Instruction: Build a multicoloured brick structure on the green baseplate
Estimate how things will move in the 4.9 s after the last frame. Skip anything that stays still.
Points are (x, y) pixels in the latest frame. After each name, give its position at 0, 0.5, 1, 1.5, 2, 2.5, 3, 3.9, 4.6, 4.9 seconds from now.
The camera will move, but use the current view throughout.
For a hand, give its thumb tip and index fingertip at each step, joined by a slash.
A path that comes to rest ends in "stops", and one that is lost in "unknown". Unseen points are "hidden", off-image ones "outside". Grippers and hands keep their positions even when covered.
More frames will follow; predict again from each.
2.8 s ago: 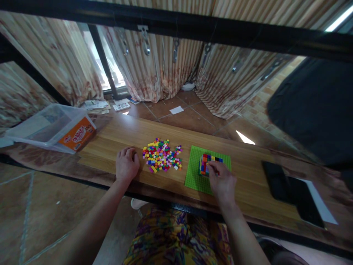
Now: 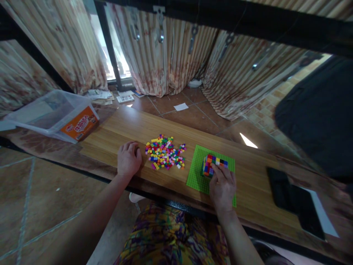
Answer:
small orange-yellow brick: (178, 166) (178, 166) (181, 166) (190, 167) (218, 164) (213, 165) hidden hidden hidden hidden
right hand: (217, 174)/(210, 165) (193, 169)/(188, 167) (184, 164)/(182, 165) (192, 170)/(188, 168) (220, 168)/(217, 166) (216, 165)/(215, 165) (217, 169)/(213, 166) (207, 178)/(204, 174) (157, 169)/(156, 169) (164, 168)/(162, 169)

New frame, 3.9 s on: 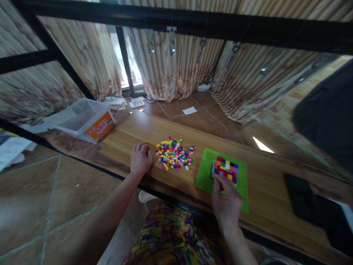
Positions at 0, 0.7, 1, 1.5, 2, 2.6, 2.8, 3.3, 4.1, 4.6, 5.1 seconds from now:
small dark brick: hidden hidden hidden hidden hidden hidden hidden (185, 166) (222, 169) (222, 169) (217, 164)
right hand: (217, 180)/(213, 176) (167, 170)/(165, 169) (174, 168)/(171, 169) (179, 168)/(175, 166) (174, 168)/(171, 166) (172, 168)/(172, 169) (173, 168)/(171, 168) (188, 168)/(183, 166) (225, 170)/(221, 169) (224, 170)/(222, 170) (220, 166)/(216, 166)

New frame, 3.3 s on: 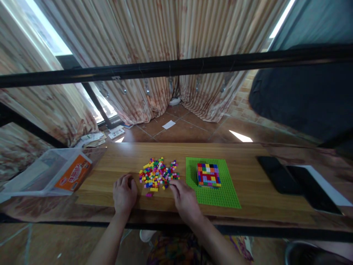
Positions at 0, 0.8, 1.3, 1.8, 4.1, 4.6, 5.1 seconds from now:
small dark brick: (170, 185) (205, 175) (204, 175) (199, 172) hidden hidden hidden
right hand: (173, 186)/(168, 186) (207, 176)/(204, 175) (206, 176)/(205, 176) (201, 173)/(199, 174) unknown

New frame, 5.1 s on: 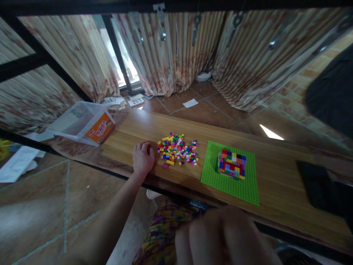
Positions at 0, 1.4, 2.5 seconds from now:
right hand: (212, 208)/(196, 236) (200, 162)/(197, 162) (195, 160)/(193, 160)

